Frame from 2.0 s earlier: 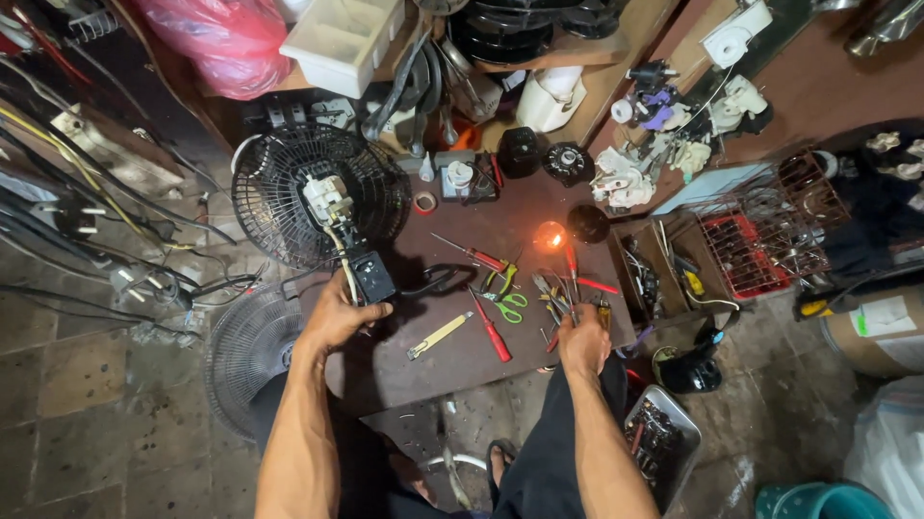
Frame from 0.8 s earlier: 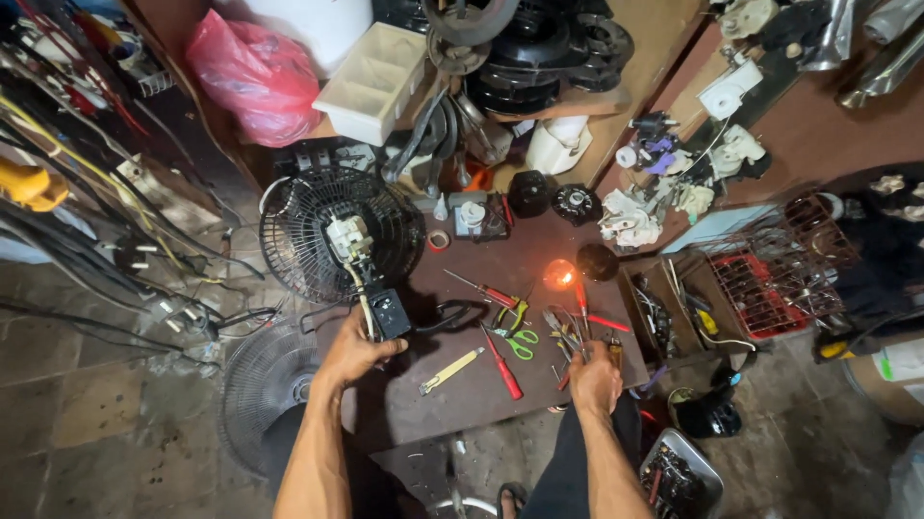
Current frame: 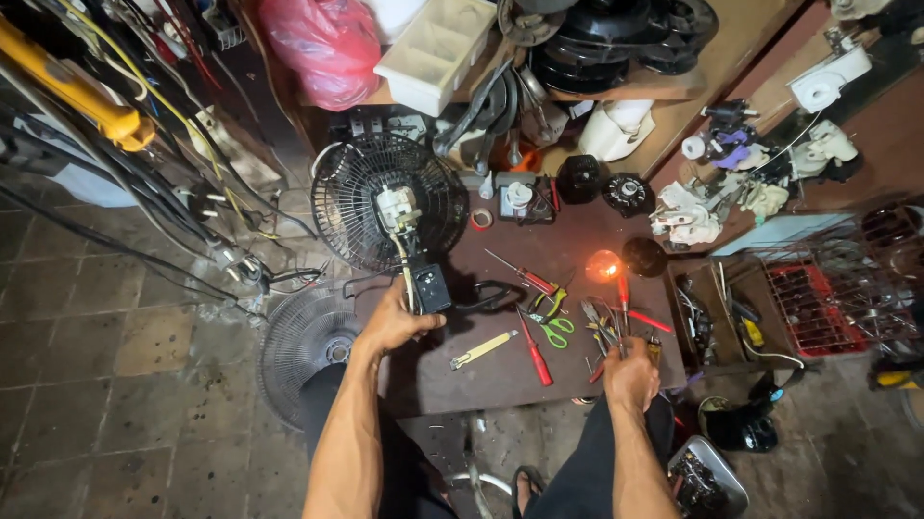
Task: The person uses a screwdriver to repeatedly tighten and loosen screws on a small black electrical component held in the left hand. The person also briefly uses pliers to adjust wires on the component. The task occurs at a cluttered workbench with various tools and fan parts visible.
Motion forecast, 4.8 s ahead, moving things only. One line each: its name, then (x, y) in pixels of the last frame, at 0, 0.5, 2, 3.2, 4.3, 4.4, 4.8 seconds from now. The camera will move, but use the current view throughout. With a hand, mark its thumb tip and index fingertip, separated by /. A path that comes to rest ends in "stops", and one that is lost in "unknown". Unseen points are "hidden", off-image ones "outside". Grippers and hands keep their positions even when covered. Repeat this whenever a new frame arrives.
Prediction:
long screwdriver with dark handle: (621, 339) (620, 339) (619, 339) (508, 325) (473, 287) (473, 287) (456, 283)
left hand: (441, 326)/(421, 290) (443, 322)/(425, 289) (444, 321)/(426, 287) (443, 317)/(417, 271) (444, 317)/(427, 283) stops
right hand: (616, 350)/(625, 344) (615, 351)/(624, 344) (615, 350)/(624, 345) (525, 343)/(520, 329) (481, 296)/(480, 287) (479, 297)/(478, 288) (465, 294)/(466, 286)

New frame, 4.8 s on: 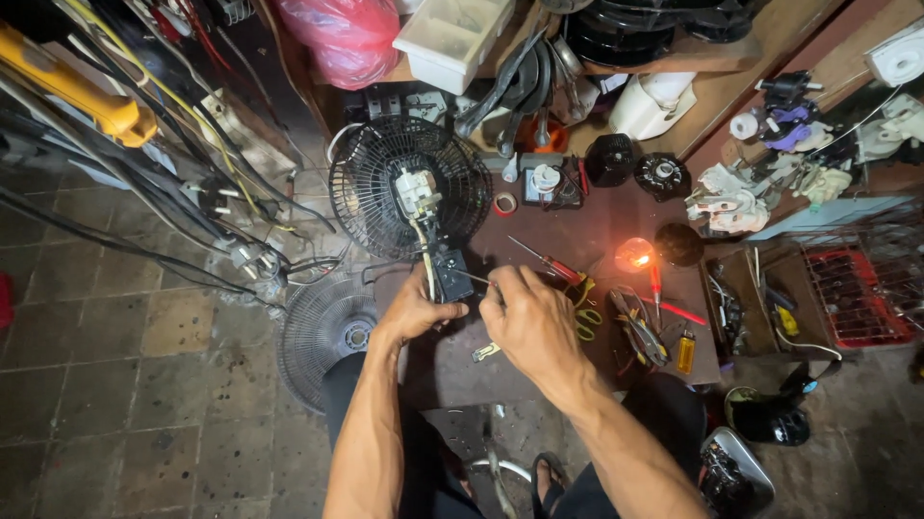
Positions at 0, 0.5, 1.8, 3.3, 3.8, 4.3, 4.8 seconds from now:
black table fan with exposed motor and switch housing: (420, 206) (417, 207) (412, 210) (423, 221) stops
long screwdriver with dark handle: (482, 281) (458, 279) (458, 291) (487, 331) (489, 324) (489, 334) (493, 334)
left hand: (466, 311)/(447, 275) (470, 308)/(451, 274) (465, 311)/(450, 276) (466, 323)/(451, 278) (472, 329)/(456, 286) (475, 335)/(456, 289) (475, 336)/(455, 286)
right hand: (493, 293)/(493, 284) (473, 300)/(477, 294) (464, 306)/(481, 300) (483, 350)/(512, 354) (499, 331)/(519, 351) (496, 344)/(503, 372) (505, 340)/(507, 371)

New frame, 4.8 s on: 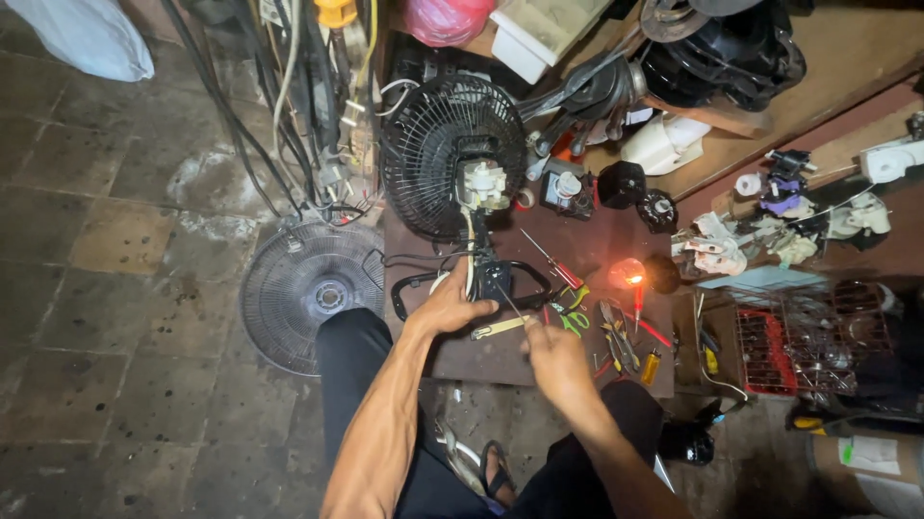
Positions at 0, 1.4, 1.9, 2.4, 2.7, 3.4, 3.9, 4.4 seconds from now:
long screwdriver with dark handle: (518, 313) (520, 332) (522, 340) (520, 352) (520, 348) (520, 352) (521, 350) (516, 344)
right hand: (531, 321)/(522, 350) (526, 348)/(533, 372) (524, 357)/(531, 367) (526, 371)/(534, 378) (527, 360)/(536, 378) (524, 371)/(538, 384) (531, 353)/(525, 374) (518, 361)/(532, 374)

